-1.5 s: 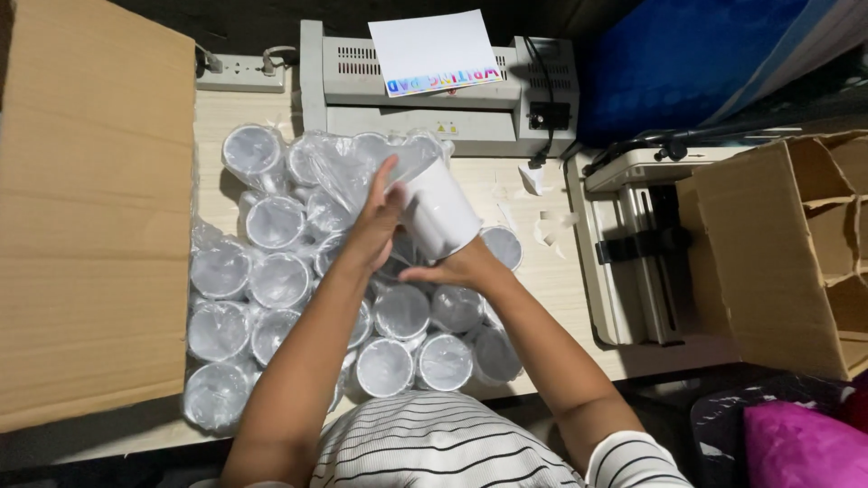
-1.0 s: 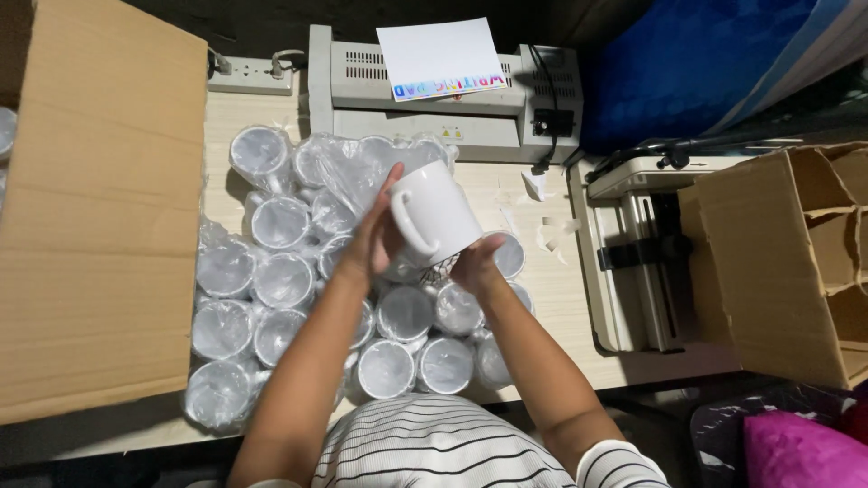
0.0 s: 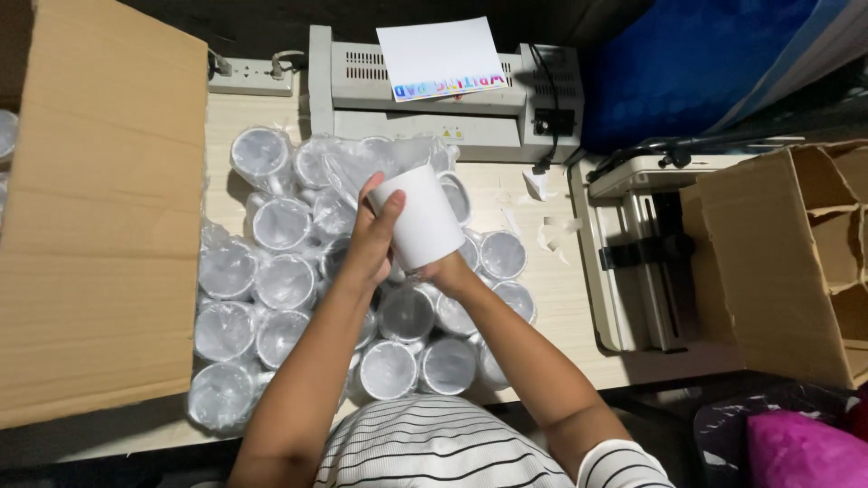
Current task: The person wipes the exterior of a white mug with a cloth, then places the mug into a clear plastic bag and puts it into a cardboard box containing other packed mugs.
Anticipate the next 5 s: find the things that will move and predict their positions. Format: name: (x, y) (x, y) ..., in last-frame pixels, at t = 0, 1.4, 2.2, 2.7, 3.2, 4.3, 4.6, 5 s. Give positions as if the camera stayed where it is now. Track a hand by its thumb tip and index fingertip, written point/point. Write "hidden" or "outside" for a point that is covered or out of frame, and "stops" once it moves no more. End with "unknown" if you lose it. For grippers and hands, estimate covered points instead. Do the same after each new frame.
white mug: (418, 217) (387, 188) (425, 202) (430, 220) (424, 218) (428, 207) (414, 222) (420, 216)
striped cloth: hidden (426, 220) (412, 257) (429, 284) hidden hidden hidden (449, 273)
left hand: (396, 194)/(383, 176) (343, 172)/(369, 168) (370, 186)/(376, 171) (391, 205)/(384, 171) (403, 194)/(378, 162) (319, 178)/(376, 153) (380, 195)/(382, 164) (364, 202)/(383, 156)
right hand: (407, 249)/(401, 210) (394, 255)/(396, 240) (447, 262)/(417, 203) (504, 238)/(422, 209) (403, 300)/(399, 219) (424, 267)/(420, 207) (406, 306)/(389, 229) (503, 211)/(429, 206)

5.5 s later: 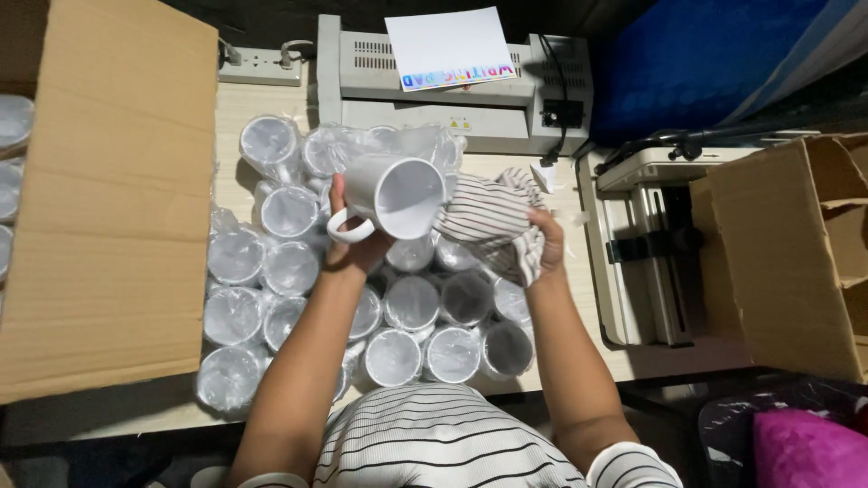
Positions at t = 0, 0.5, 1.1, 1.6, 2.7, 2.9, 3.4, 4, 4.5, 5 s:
white mug: (393, 195) (404, 207) (440, 225) (450, 234) (461, 258) (458, 255) (461, 219) (447, 225) (450, 241) (391, 181)
striped cloth: (495, 220) (514, 207) (478, 208) (481, 200) (493, 176) (483, 176) (511, 204) (470, 188) (494, 197) (458, 243)
left hand: (330, 173)/(386, 162) (339, 178)/(398, 168) (390, 198)/(396, 165) (452, 242)/(413, 149) (454, 287)/(436, 188) (433, 280)/(443, 189) (468, 270)/(431, 179) (457, 266)/(428, 187) (452, 276)/(433, 193) (344, 186)/(379, 163)
right hand: (532, 214)/(506, 194) (552, 197)/(528, 181) (495, 207)/(485, 193) (485, 213)/(479, 188) (507, 197)/(494, 177) (519, 182)/(499, 179) (531, 166)/(514, 171) (470, 208)/(470, 187) (482, 186)/(472, 175) (460, 212)/(447, 203)

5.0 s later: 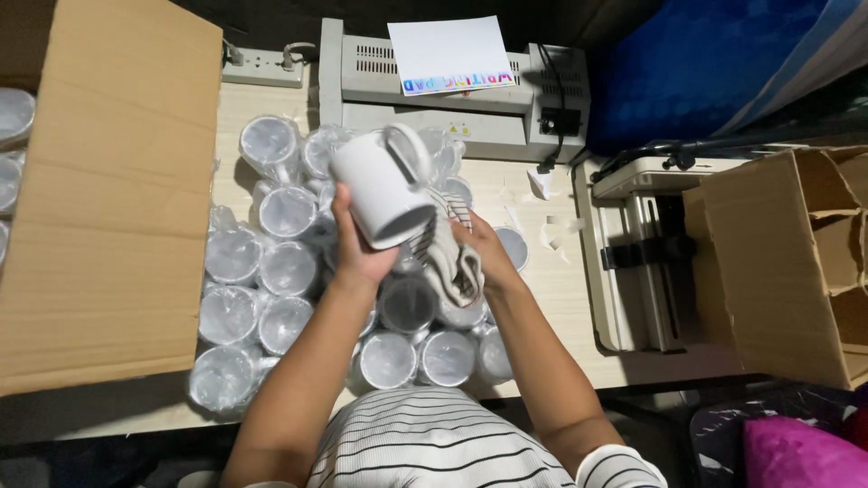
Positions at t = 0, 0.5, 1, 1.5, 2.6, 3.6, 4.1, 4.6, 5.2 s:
white mug: (384, 186) (399, 192) (437, 227) (441, 236) (463, 239) (450, 270) (435, 260) (455, 226) (442, 213)
striped cloth: (450, 248) (425, 227) (461, 295) (490, 245) (472, 286) stops
clear plastic bag: (431, 149) (431, 149) (431, 149) (431, 149) (431, 149) (417, 174) (413, 175) (422, 193) (427, 220)
left hand: (336, 190)/(371, 167) (363, 193)/(401, 183) (408, 237)/(434, 209) (420, 224)/(428, 215) (441, 242)/(428, 185) (408, 214)/(406, 209) (413, 233)/(414, 236) (425, 263)/(427, 263) (448, 272)/(443, 252)
right hand: (453, 216)/(440, 208) (421, 260)/(412, 223) (492, 246)/(441, 227) (463, 254)/(473, 233) (510, 247)/(459, 266) (456, 253)/(451, 236) (441, 245)/(440, 232) (477, 215)/(476, 205) (468, 235)/(473, 206)

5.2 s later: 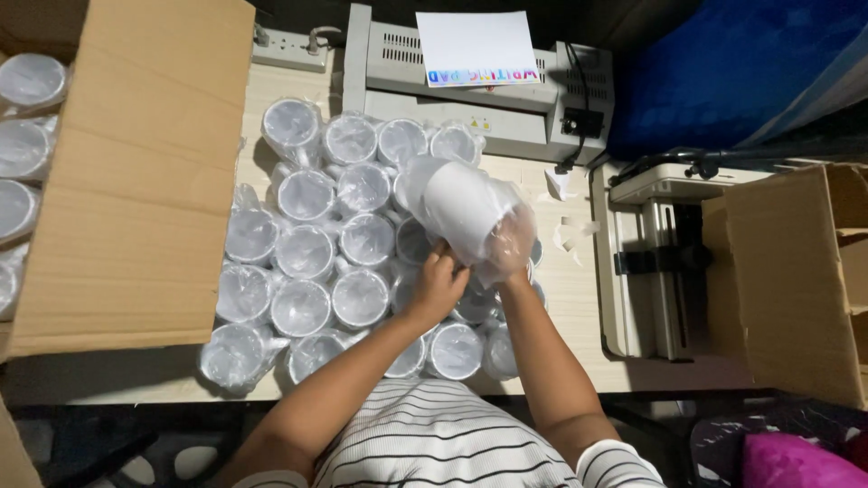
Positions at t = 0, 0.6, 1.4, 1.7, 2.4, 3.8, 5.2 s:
white mug: (465, 207) (459, 218) (445, 218) (448, 213) (456, 209) (453, 207) (112, 79)
clear plastic bag: (461, 214) (459, 218) (449, 215) (456, 208) (487, 203) (453, 208) (73, 84)
left hand: (468, 267)/(465, 247) (409, 207)/(414, 200) (404, 201)/(402, 200) (421, 192)/(409, 172) (462, 243)/(444, 229) (457, 248)/(446, 234) (174, 138)/(173, 115)
right hand: (489, 232)/(497, 204) (477, 193)/(475, 197) (467, 187)/(456, 179) (467, 183)/(458, 172) (566, 150)/(554, 128) (461, 228)/(463, 223) (163, 179)/outside

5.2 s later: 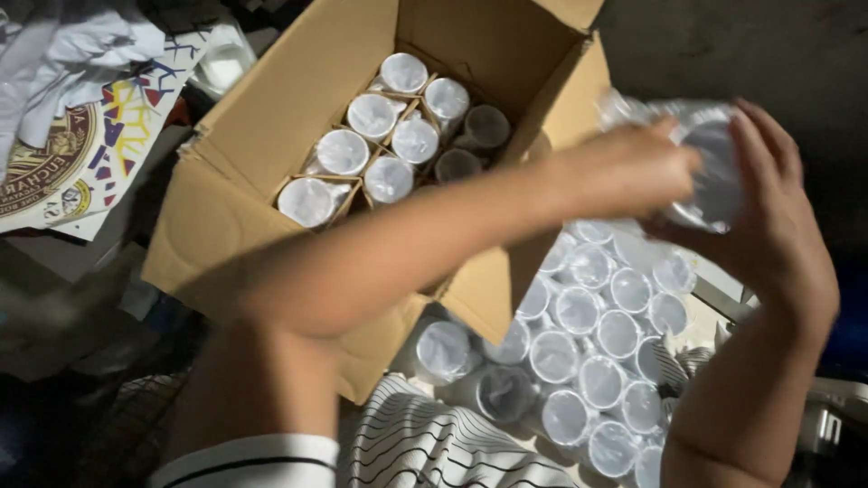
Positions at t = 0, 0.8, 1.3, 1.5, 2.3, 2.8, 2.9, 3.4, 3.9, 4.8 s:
white mug: (698, 169) (366, 119) (343, 184) (341, 213) (327, 235) (332, 246) (330, 240) (332, 240) (337, 256) (434, 216)
clear plastic bag: (678, 163) (366, 126) (341, 184) (341, 213) (327, 235) (332, 246) (330, 240) (332, 240) (337, 256) (434, 216)
left hand: (655, 209)/(673, 196) (383, 83)/(376, 74) (387, 149)/(381, 171) (370, 186)/(393, 155) (373, 229)/(362, 240) (378, 220)/(373, 235) (379, 217)/(373, 230) (381, 240)/(387, 234) (358, 247)/(356, 250) (500, 297)/(523, 261)
right hand: (656, 241)/(735, 119) (392, 168)/(377, 74) (359, 191)/(309, 193) (357, 221)/(322, 227) (344, 217)/(301, 220) (332, 210)/(300, 185) (330, 208)/(304, 185) (331, 200)/(319, 191) (331, 173)/(333, 158) (609, 293)/(645, 275)

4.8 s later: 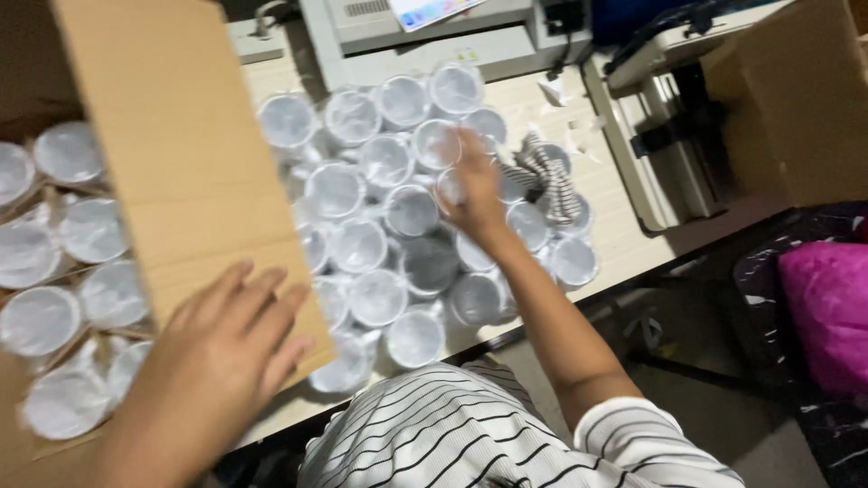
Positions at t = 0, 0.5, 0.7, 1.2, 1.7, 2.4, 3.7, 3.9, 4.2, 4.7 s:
striped cloth: (545, 179) (522, 178) (489, 195) (543, 203) (487, 184) stops
white mug wrapped in plastic: (574, 214) (574, 214) (574, 214) (574, 214) (560, 172) (533, 153) (552, 203) (558, 201) (554, 217) (529, 210)
left hand: (303, 345)/(294, 290) (507, 273)/(497, 239) (527, 231)/(521, 205) (528, 206)/(521, 196) (557, 199)/(549, 180) (520, 173)/(469, 143) (527, 199)/(519, 173) (511, 191)/(506, 175) (531, 207)/(527, 179) (497, 200)/(506, 197)
right hand: (433, 187)/(441, 151) (532, 211)/(524, 169) (506, 226)/(489, 185) (561, 165)/(573, 134) (564, 162)/(564, 164) (560, 129)/(557, 152) (545, 139)/(532, 133) (562, 169)/(542, 134) (534, 132)/(523, 146) (551, 124)/(548, 125)

